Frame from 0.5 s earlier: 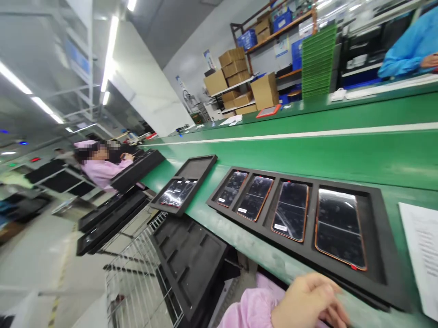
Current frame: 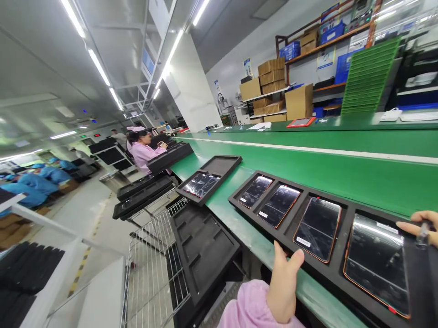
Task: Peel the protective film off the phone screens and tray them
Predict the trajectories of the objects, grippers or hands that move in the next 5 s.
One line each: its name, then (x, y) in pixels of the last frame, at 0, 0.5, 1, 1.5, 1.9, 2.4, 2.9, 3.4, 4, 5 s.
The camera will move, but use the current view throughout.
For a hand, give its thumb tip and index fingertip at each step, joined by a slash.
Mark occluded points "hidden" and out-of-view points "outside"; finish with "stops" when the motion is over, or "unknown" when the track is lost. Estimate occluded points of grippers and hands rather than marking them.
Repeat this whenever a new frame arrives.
orange-edged phone with white label: (376, 261) (376, 261) (378, 264) (389, 258) outside outside outside outside outside hidden
black four-slot foam tray: (322, 232) (322, 229) (318, 222) stops
clear and black pen: (423, 239) (424, 251) outside outside hidden outside outside outside outside hidden
left hand: (302, 244)/(288, 229) (363, 257)/(348, 248) (408, 244)/(355, 215) (389, 241)/(374, 227) outside outside outside outside (415, 280)/(407, 288) unknown
right hand: (396, 207)/(406, 225) (403, 218)/(422, 225) outside outside outside outside outside outside outside outside

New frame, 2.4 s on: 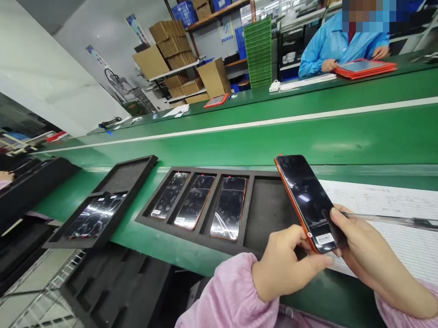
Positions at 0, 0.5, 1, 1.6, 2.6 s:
orange-edged phone with white label: (307, 203) (302, 209) (299, 213) (293, 199) hidden
clear and black pen: (390, 220) (376, 234) (376, 242) (360, 265) (403, 315)
left hand: (337, 265)/(323, 253) (339, 266)/(311, 260) (347, 278)/(314, 265) (281, 229)/(279, 237) unknown
right hand: (324, 207)/(324, 223) (311, 208)/(308, 217) (309, 214)/(304, 224) (322, 212)/(323, 213) (376, 272)/(369, 262)

